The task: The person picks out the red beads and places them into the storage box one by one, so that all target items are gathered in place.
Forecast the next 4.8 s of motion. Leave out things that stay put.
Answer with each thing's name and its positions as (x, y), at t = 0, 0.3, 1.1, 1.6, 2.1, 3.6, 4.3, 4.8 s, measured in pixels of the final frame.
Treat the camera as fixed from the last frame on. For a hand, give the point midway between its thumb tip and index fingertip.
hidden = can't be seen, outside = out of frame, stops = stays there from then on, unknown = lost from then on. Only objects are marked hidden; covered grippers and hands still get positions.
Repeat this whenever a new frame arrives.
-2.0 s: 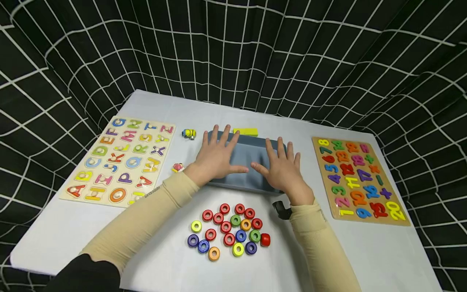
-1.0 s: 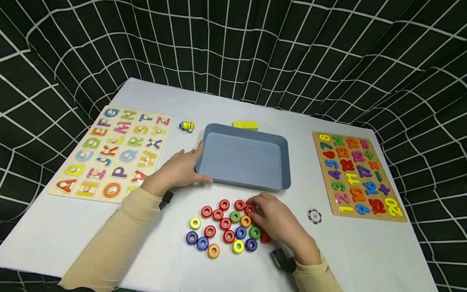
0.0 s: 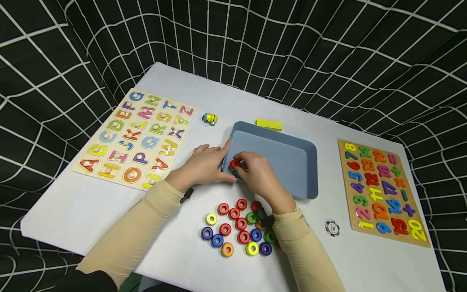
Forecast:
red ring bead: (256, 206) (256, 206) (256, 206) (257, 180) (245, 166) (241, 169) stops
red ring bead: (242, 204) (242, 204) (242, 204) (242, 204) (242, 204) (246, 199) (255, 170) (252, 171)
right hand: (238, 163) (245, 164) (261, 208) (261, 184) (249, 167) (250, 200) (261, 171) (259, 180)

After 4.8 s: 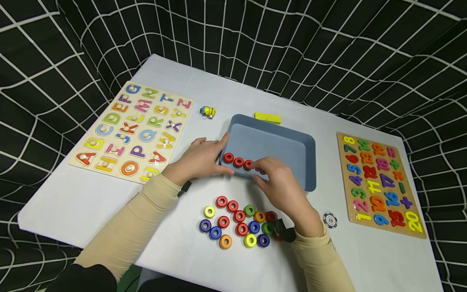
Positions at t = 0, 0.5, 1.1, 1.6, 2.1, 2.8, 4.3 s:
red ring bead: (232, 206) (231, 205) (238, 194) (262, 166) stops
red ring bead: (271, 217) (271, 217) (271, 217) (271, 217) (271, 217) (274, 217) (265, 174)
right hand: (255, 174) (233, 204) (241, 196) (265, 166) (283, 172) (277, 217) (290, 183)

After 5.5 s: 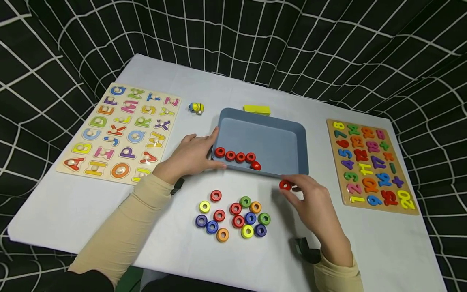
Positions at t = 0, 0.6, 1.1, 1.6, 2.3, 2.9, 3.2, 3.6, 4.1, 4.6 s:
red ring bead: (285, 185) (265, 165) stops
red ring bead: (235, 208) (235, 208) (235, 208) (235, 208) (254, 176) (274, 168) stops
red ring bead: (215, 195) (215, 195) (215, 195) (215, 195) (215, 195) (215, 195) (215, 195) (215, 195) (215, 195) (224, 190)
right hand: (285, 186) (273, 160) (272, 162) (241, 199) (257, 180) (294, 161) (295, 159) (271, 167) (220, 195) (228, 193)

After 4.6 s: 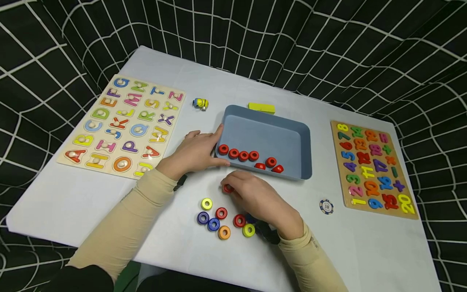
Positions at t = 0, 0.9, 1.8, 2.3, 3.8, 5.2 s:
red ring bead: (228, 188) (298, 170) (300, 174) (300, 174) (300, 174) hidden
red ring bead: (239, 221) (239, 221) (240, 221) (256, 194) (293, 172) hidden
red ring bead: (221, 213) (221, 213) (221, 213) (221, 213) (221, 213) (282, 161)
right hand: (232, 191) (305, 163) (241, 224) (259, 198) (241, 206) (276, 155)

